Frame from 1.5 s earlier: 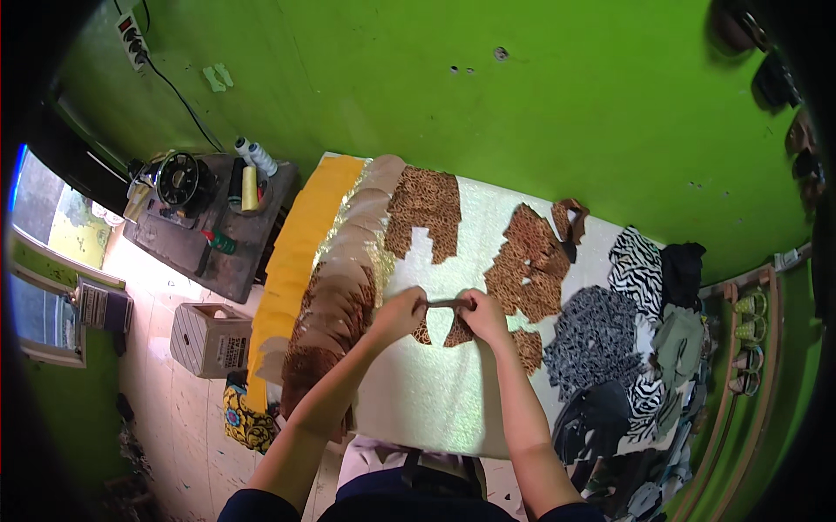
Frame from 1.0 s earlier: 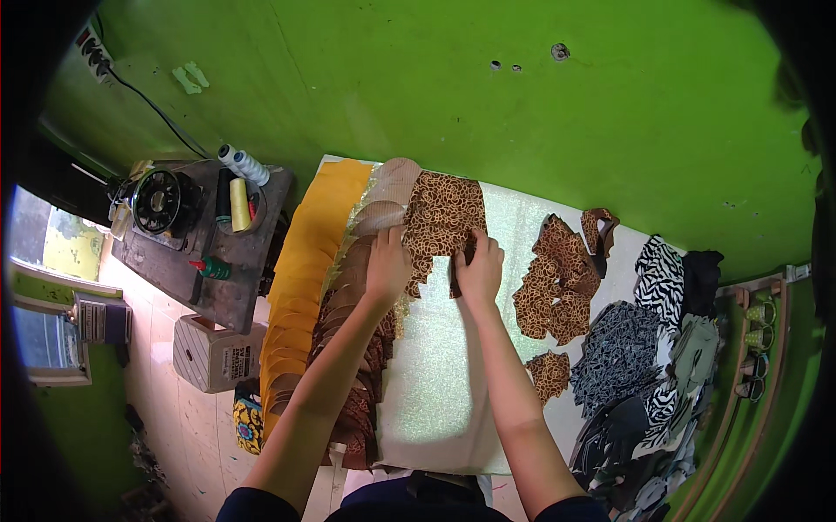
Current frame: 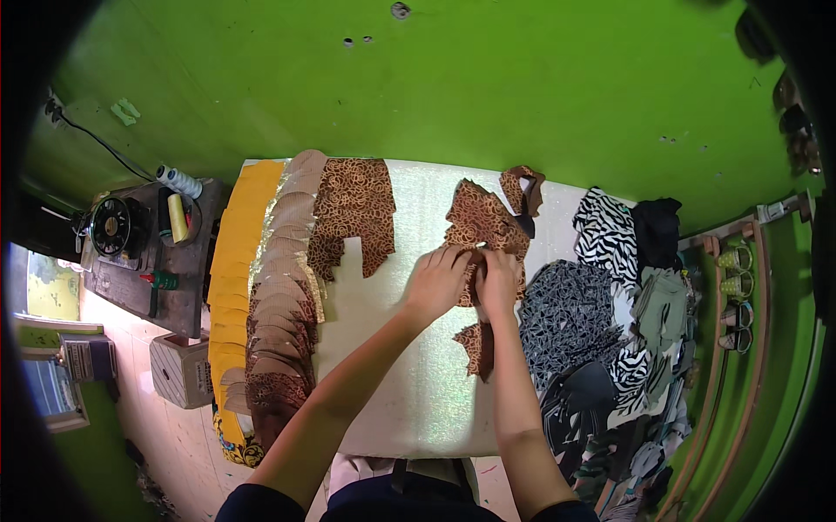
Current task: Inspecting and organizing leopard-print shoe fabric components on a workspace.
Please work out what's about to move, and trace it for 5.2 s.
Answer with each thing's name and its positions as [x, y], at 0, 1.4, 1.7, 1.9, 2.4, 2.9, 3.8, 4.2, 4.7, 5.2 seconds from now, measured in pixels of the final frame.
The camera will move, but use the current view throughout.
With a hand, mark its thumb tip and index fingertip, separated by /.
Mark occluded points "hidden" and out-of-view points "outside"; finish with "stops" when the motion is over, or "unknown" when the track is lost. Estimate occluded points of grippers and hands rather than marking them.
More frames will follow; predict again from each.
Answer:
leopard-print U-shaped shoe upper with pointed ends: [475, 261] [443, 422] [443, 422] [443, 422] [443, 422] [443, 422] [443, 422] [409, 374] [331, 253] [350, 248]
small curved leopard-print heel piece: hidden [474, 330] [477, 338] [473, 347] [439, 331] [417, 337] [419, 337] [410, 335] [343, 244] [350, 238]
left hand: [461, 277]/[466, 251] [475, 346]/[471, 333] [481, 338]/[465, 328] [472, 340]/[461, 318] [425, 338]/[423, 333] [404, 345]/[393, 348] [400, 345]/[404, 324] [391, 336]/[389, 331] [324, 252]/[317, 246] [356, 252]/[356, 240]
right hand: [481, 266]/[484, 252] [476, 334]/[488, 323] [479, 341]/[480, 334] [487, 336]/[485, 331] [459, 345]/[459, 334] [436, 340]/[442, 336] [437, 352]/[441, 330] [430, 340]/[430, 328] [369, 251]/[374, 238] [422, 253]/[427, 236]

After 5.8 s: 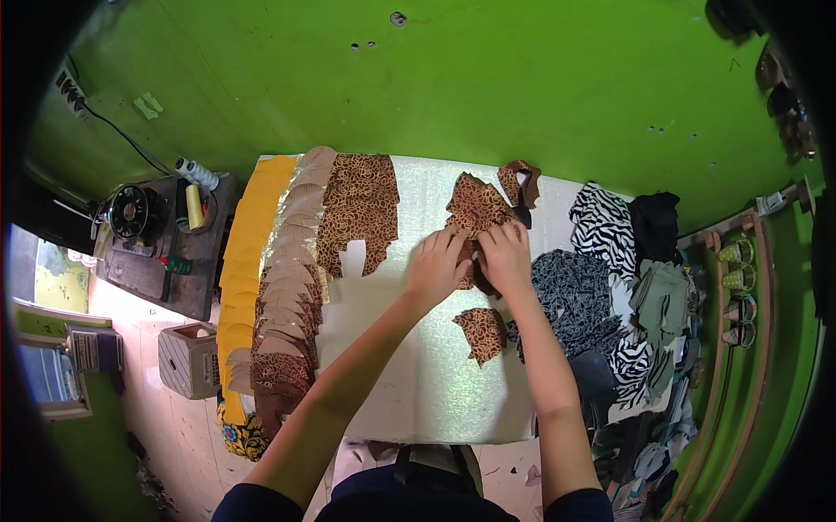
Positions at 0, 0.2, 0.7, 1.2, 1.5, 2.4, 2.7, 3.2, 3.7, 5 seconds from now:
leopard-print U-shaped shoe upper with square ends: [473, 251] [476, 274] [429, 349] [428, 361] stops
small curved leopard-print heel piece: hidden hidden hidden [476, 314] [475, 319] [484, 327] [485, 331] [480, 330] [445, 331] [423, 330]
left hand: [464, 260]/[464, 234] [465, 267]/[461, 256] [408, 326]/[399, 321] [443, 339]/[437, 326] [473, 351]/[475, 337] [489, 344]/[479, 327] [488, 338]/[486, 332] [486, 342]/[482, 335] [423, 327]/[428, 326] [405, 339]/[401, 325]
right hand: [483, 248]/[484, 239] [476, 265]/[478, 252] [433, 335]/[433, 318] [485, 321]/[501, 310] [489, 324]/[500, 314] [493, 337]/[496, 325] [495, 339]/[499, 324] [541, 308]/[537, 296] [467, 346]/[460, 338] [426, 359]/[439, 333]

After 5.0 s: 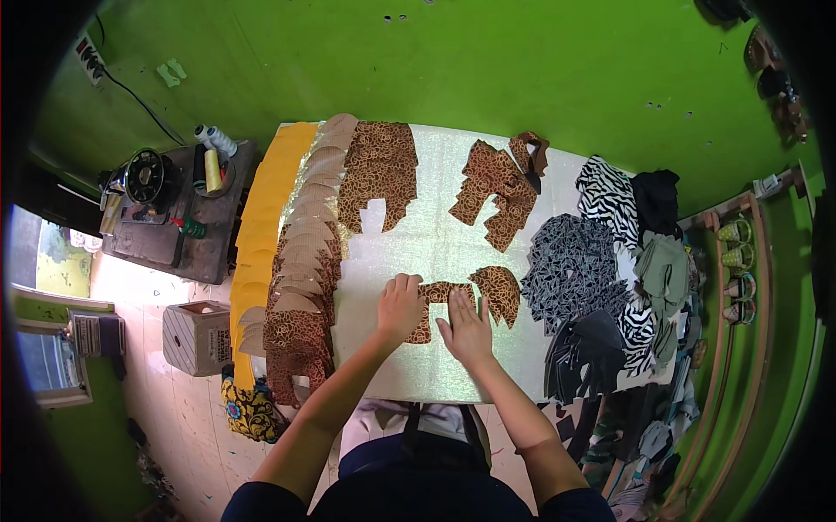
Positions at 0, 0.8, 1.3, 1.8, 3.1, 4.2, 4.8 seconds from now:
leopard-print U-shaped shoe upper with square ends: [438, 296] [395, 255] [367, 203] stops
small curved leopard-print heel piece: [438, 290] [400, 254] [370, 197] stops
leopard-print U-shaped shoe upper with square ends: [496, 191] [496, 191] [496, 191] [496, 191] [438, 293] [438, 302] [438, 302]
small curved leopard-print heel piece: hidden hidden hidden hidden hidden [483, 298] [442, 291]
left hand: [420, 299]/[417, 284] [382, 259]/[379, 254] [351, 208]/[347, 191] [441, 214]/[450, 194] [419, 290]/[414, 279] [474, 306]/[474, 296] [432, 300]/[427, 295]
right hand: [441, 318]/[453, 292] [419, 261]/[420, 249] [394, 209]/[404, 188] [489, 201]/[498, 185] [461, 286]/[457, 274] [483, 302]/[480, 290] [451, 299]/[451, 290]

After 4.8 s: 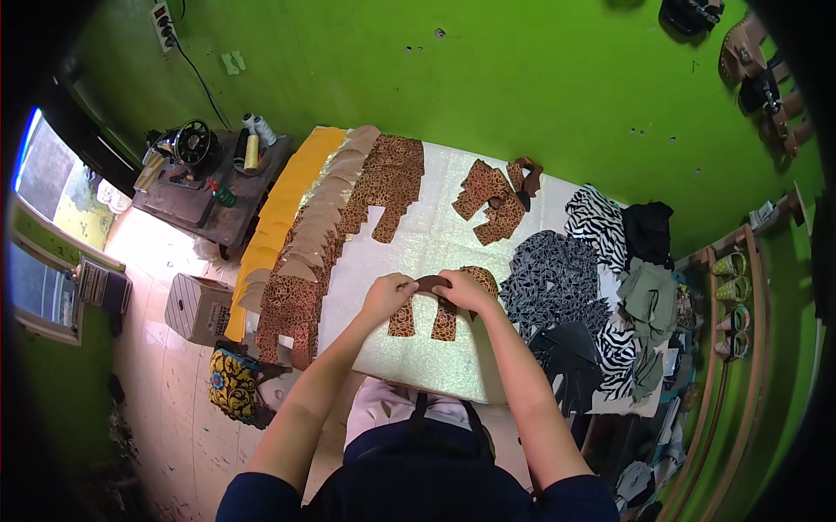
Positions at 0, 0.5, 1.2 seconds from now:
left hand: [418, 288]/[414, 285] [407, 295]/[401, 297] [407, 296]/[408, 288]

